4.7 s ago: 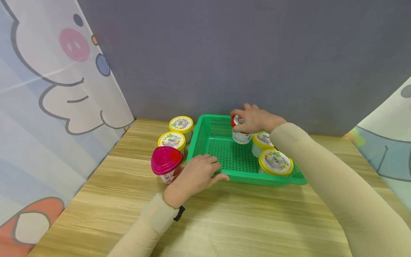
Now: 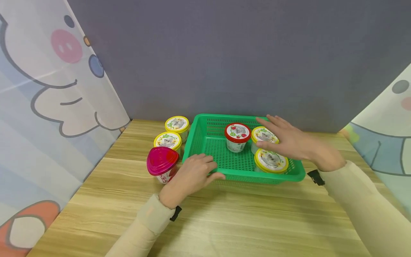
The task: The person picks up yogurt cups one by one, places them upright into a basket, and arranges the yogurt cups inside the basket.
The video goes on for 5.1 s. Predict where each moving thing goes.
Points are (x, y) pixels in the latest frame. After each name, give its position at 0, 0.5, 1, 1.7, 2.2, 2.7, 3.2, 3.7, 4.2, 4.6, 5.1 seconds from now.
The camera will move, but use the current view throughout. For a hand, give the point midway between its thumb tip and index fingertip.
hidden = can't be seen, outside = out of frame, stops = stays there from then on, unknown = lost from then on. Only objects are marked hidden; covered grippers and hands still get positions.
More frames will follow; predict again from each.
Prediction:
left hand: (217, 181) (217, 180) (217, 180) (218, 180) (217, 180) (218, 180) (219, 171) (214, 159) (196, 149) (180, 146) (172, 155)

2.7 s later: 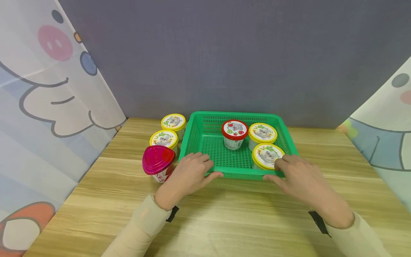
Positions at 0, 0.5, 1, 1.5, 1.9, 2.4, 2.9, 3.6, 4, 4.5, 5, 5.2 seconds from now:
yogurt cup with triangular magenta lid: (159, 163) (159, 163) (159, 163) (159, 163) (159, 163) (164, 165) (164, 165) (164, 165) (165, 165) (162, 153) (165, 140) (170, 134)
left hand: (214, 179) (215, 170) (210, 158) (192, 148) (175, 145) (167, 154) (167, 157) (169, 156) (169, 155) (164, 144) (165, 129) (170, 124)

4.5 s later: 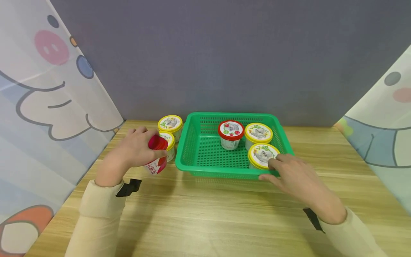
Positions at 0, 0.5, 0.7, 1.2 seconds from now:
yogurt cup with triangular magenta lid: (154, 154) (156, 142) (160, 136) (180, 126)
left hand: (160, 145) (161, 131) (165, 126) (186, 114)

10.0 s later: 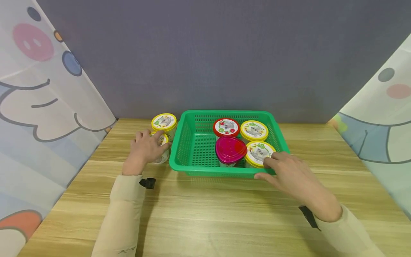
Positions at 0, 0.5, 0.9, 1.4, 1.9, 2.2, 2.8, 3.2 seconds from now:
yogurt cup with yellow-rimmed lid: (157, 148) (157, 150) (157, 151) (157, 150) (156, 143) (156, 138) (162, 125) (172, 119)
left hand: (164, 137) (165, 140) (165, 142) (163, 140) (163, 129) (163, 123) (169, 111) (179, 102)

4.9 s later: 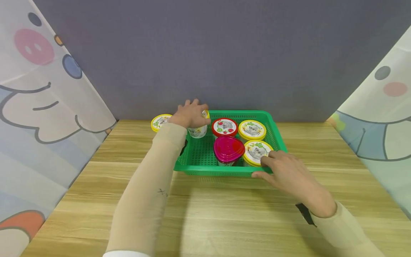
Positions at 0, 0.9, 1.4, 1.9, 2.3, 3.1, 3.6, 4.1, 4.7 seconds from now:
yogurt cup with yellow-rimmed lid: (197, 124) (200, 133) stops
left hand: (209, 114) (210, 126) (212, 127) (212, 127) (212, 126) (210, 114) (196, 111) (185, 110) (172, 111)

